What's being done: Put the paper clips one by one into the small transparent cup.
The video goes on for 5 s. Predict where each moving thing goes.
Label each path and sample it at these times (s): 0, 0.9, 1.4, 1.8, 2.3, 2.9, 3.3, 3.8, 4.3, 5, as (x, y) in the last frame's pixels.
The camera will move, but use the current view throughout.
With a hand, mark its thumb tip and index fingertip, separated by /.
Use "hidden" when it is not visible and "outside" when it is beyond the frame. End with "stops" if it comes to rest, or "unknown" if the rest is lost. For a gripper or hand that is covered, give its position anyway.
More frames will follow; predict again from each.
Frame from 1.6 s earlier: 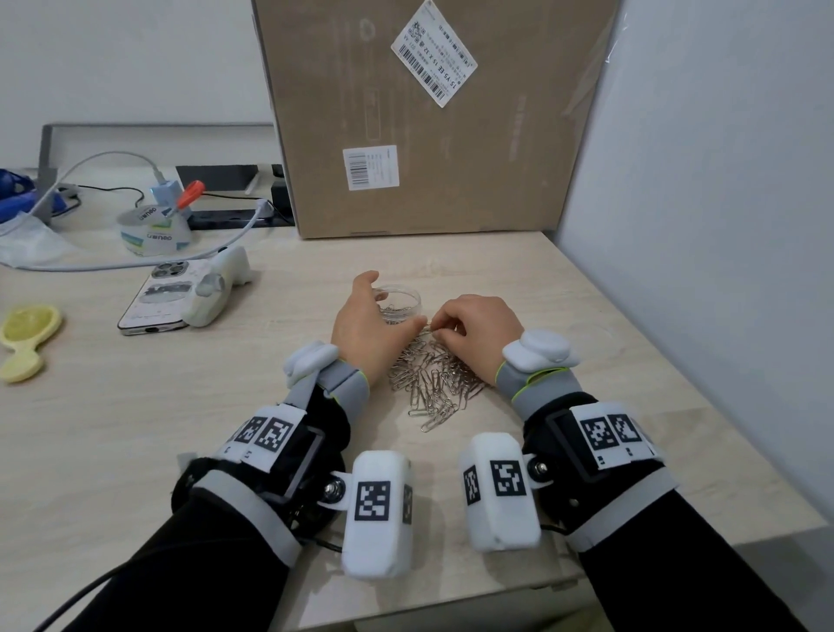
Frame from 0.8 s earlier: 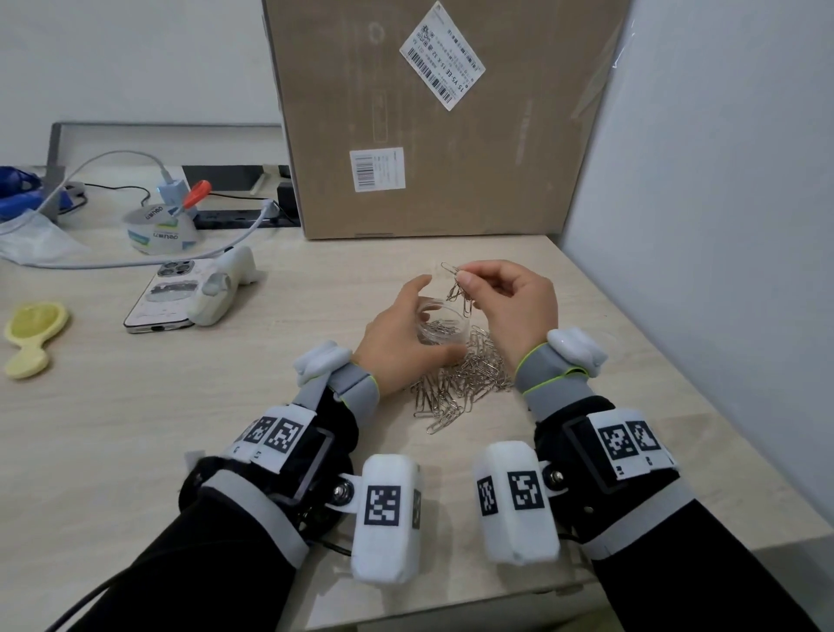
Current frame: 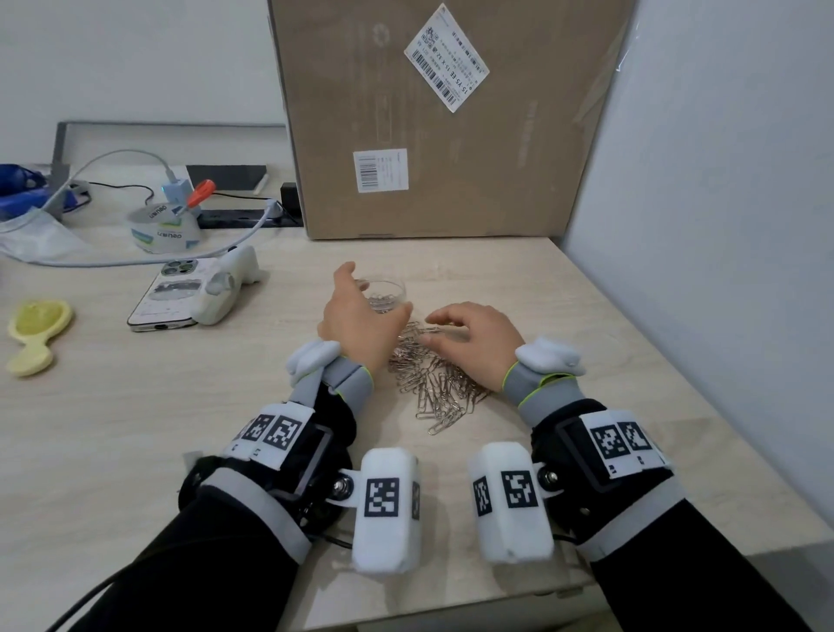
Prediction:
small transparent cup: (383, 298) (394, 300) (441, 323) (421, 309) (415, 307) (418, 309) (428, 313) (452, 328) (359, 298) (332, 311)
small bunch of paper clips: hidden (437, 335) (428, 303) hidden hidden hidden hidden hidden hidden hidden
small bunch of paper clips: hidden hidden hidden hidden hidden (462, 336) (480, 309) (455, 302) hidden hidden
left hand: (409, 298)/(353, 261) (418, 303)/(371, 263) (462, 345)/(434, 276) (444, 321)/(408, 267) (439, 316)/(399, 267) (441, 319)/(402, 269) (452, 327)/(416, 273) (480, 353)/(445, 278) (378, 302)/(337, 271) (426, 309)/(411, 293)
right hand: (417, 335)/(423, 322) (434, 330)/(435, 326) (436, 298)/(435, 291) (478, 278)/(475, 287) (445, 366)/(469, 340) (461, 339)/(462, 331) (477, 292)/(479, 284) (464, 280)/(455, 276) (509, 273)/(492, 299) (528, 286)/(494, 313)

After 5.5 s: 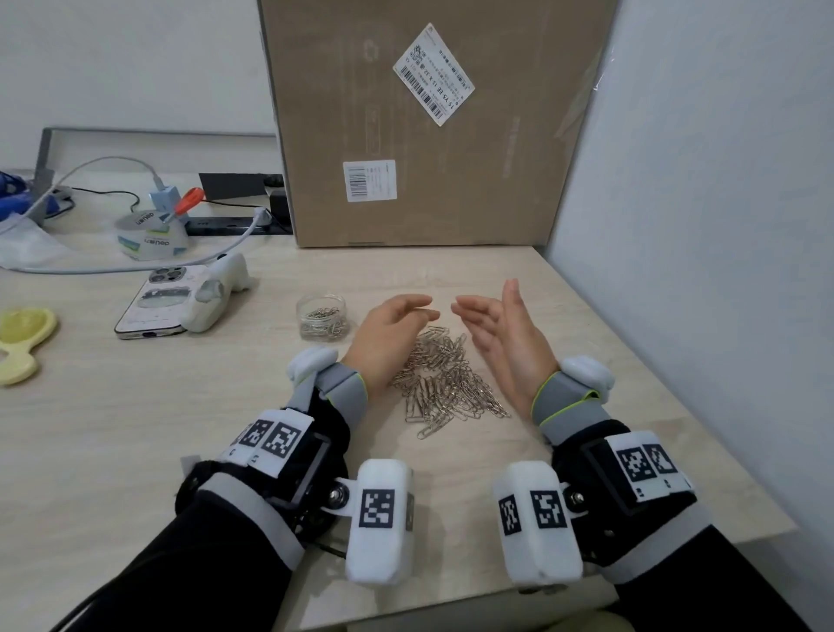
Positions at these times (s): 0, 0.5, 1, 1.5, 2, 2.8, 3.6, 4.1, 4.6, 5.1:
small transparent cup: (323, 318) (323, 318) (323, 318) (323, 318) (323, 318) hidden (385, 306) (405, 314) (408, 315) (419, 321)
left hand: (425, 310)/(433, 297) (438, 391)/(452, 431) (410, 320)/(426, 327) (424, 313)/(436, 315) (377, 286)/(388, 337) (376, 280)/(368, 273) (406, 312)/(364, 267) (427, 324)/(390, 275) (429, 325)/(394, 277) (445, 337)/(409, 280)
right hand: (511, 283)/(456, 301) (488, 292)/(462, 394) (507, 277)/(462, 326) (454, 303)/(433, 324) (477, 320)/(487, 380) (471, 312)/(464, 333) (441, 359)/(448, 338) (465, 353)/(449, 350) (449, 364)/(450, 350) (464, 323)/(471, 312)

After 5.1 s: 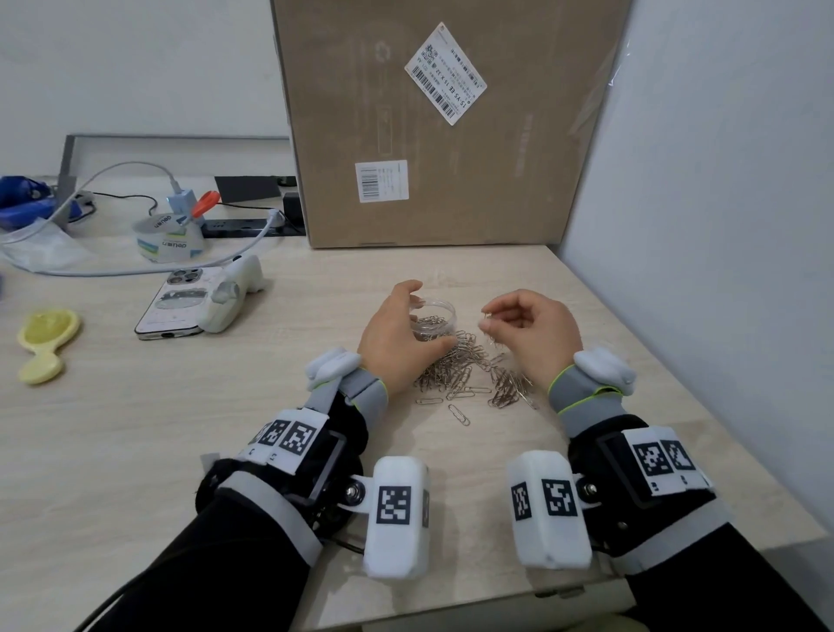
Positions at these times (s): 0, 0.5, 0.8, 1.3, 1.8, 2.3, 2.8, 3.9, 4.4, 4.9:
small transparent cup: (433, 322) (459, 339) (424, 319) (431, 320) (432, 326) (469, 344) (472, 343) (420, 315) (422, 317) (427, 318)
left hand: (459, 337)/(422, 280) (484, 362)/(451, 288) (448, 331)/(407, 276) (454, 333)/(414, 279) (457, 338)/(418, 281) (494, 375)/(459, 283) (495, 371)/(457, 282) (443, 323)/(396, 270) (446, 326)/(398, 273) (453, 329)/(407, 274)
right hand: (478, 323)/(485, 312) (480, 296)/(474, 294) (447, 358)/(458, 333) (467, 355)/(463, 353) (484, 321)/(483, 321) (468, 318)/(467, 314) (468, 308)/(464, 306) (454, 357)/(475, 345) (464, 371)/(467, 355) (484, 328)/(479, 314)

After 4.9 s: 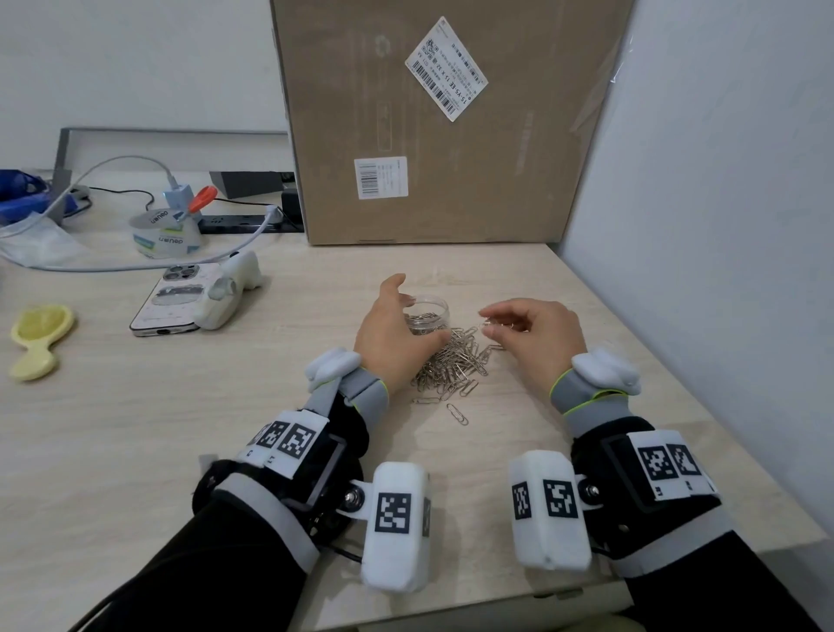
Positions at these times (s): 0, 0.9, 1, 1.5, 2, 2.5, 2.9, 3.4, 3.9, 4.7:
small transparent cup: (426, 317) (422, 318) (426, 318) (430, 320) (446, 333) (425, 320) (427, 319) (431, 321) (460, 337) (404, 306)
left hand: (452, 328)/(405, 271) (448, 329)/(400, 271) (449, 329)/(401, 271) (452, 331)/(406, 275) (468, 348)/(426, 278) (449, 329)/(401, 272) (446, 329)/(400, 275) (454, 331)/(409, 274) (483, 363)/(450, 281) (424, 311)/(372, 265)
right hand: (483, 327)/(478, 313) (455, 351)/(465, 333) (451, 368)/(466, 338) (480, 357)/(466, 351) (484, 307)/(483, 302) (457, 346)/(463, 326) (463, 360)/(461, 351) (479, 322)/(479, 316) (468, 308)/(459, 305) (427, 369)/(429, 350)

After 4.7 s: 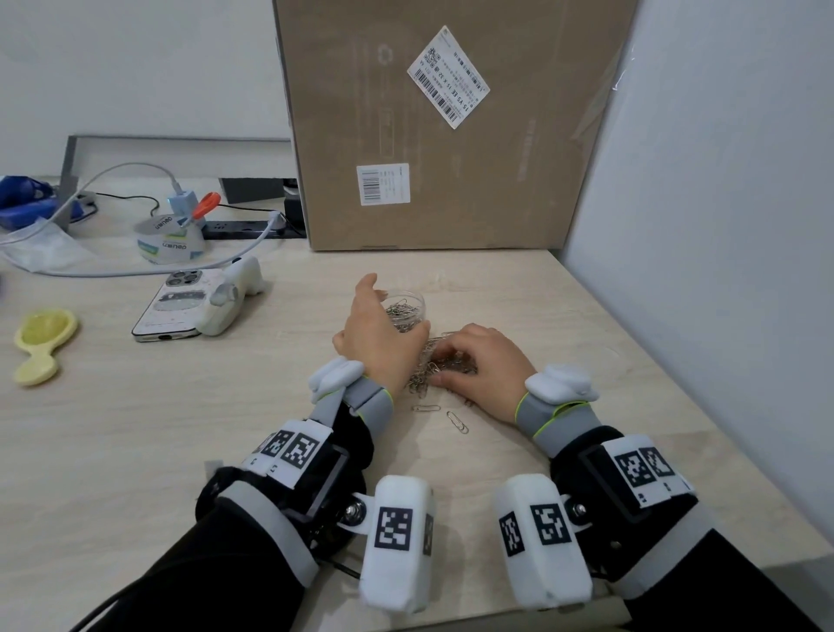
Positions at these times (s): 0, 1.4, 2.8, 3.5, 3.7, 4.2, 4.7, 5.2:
small transparent cup: (404, 313) (450, 332) (344, 324) stops
pile of silver paper clips: (439, 367) (439, 367) (473, 373) (470, 362) (471, 365) (471, 367) (457, 371) (448, 380)
left hand: (425, 318)/(373, 271) (482, 352)/(434, 278) (453, 329)/(455, 305) (485, 357)/(482, 403) (462, 330)/(467, 366) (457, 317)/(450, 312) (445, 305)/(449, 309) (437, 300)/(438, 307)
right hand: (427, 376)/(429, 357) (481, 294)/(467, 297) (525, 303)/(474, 329) (496, 335)/(490, 387) (495, 323)/(480, 362) (485, 314)/(465, 324) (472, 305)/(460, 314) (485, 294)/(456, 338)

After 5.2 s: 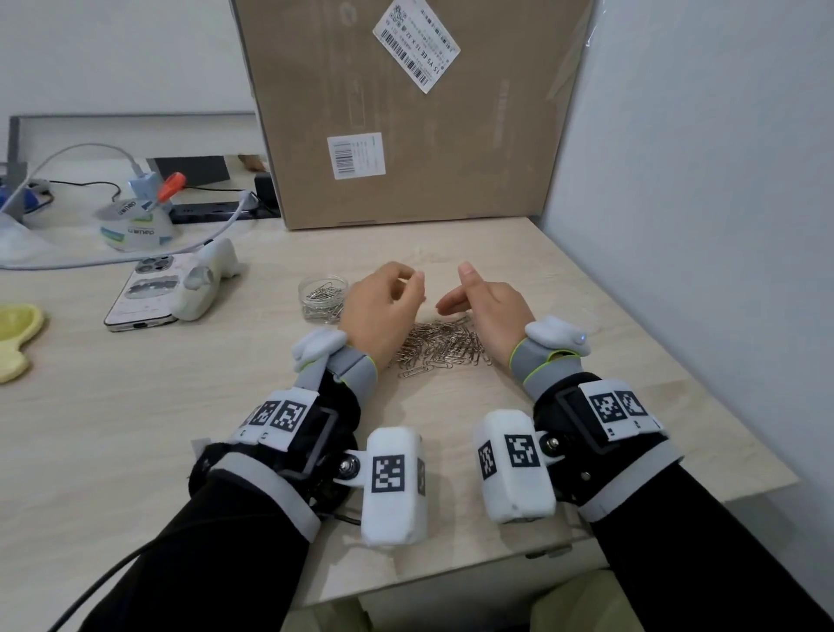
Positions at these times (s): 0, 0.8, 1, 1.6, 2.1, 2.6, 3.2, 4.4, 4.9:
small transparent cup: (325, 300) (369, 283) (383, 284) (394, 287) (437, 307) (430, 301) (373, 276) (438, 302) (414, 290)
pile of silver paper clips: (442, 347) (442, 347) (442, 347) (442, 347) (442, 347) (442, 347) (418, 342) (463, 350) (463, 350)
small bunch of paper clips: hidden hidden hidden (438, 325) (443, 278) hidden hidden hidden hidden
left hand: (418, 269)/(420, 277) (395, 284)/(336, 244) (409, 288)/(352, 243) (421, 295)/(368, 248) (468, 326)/(420, 246) (460, 314)/(406, 244) (398, 276)/(349, 247) (469, 324)/(423, 250) (447, 301)/(390, 242)
right hand: (466, 261)/(439, 307) (413, 348)/(423, 322) (420, 348)/(424, 327) (437, 320)/(434, 315) (453, 270)/(451, 265) (459, 255)/(446, 254) (394, 368)/(395, 324) (456, 264)/(456, 249) (463, 261)/(461, 258)

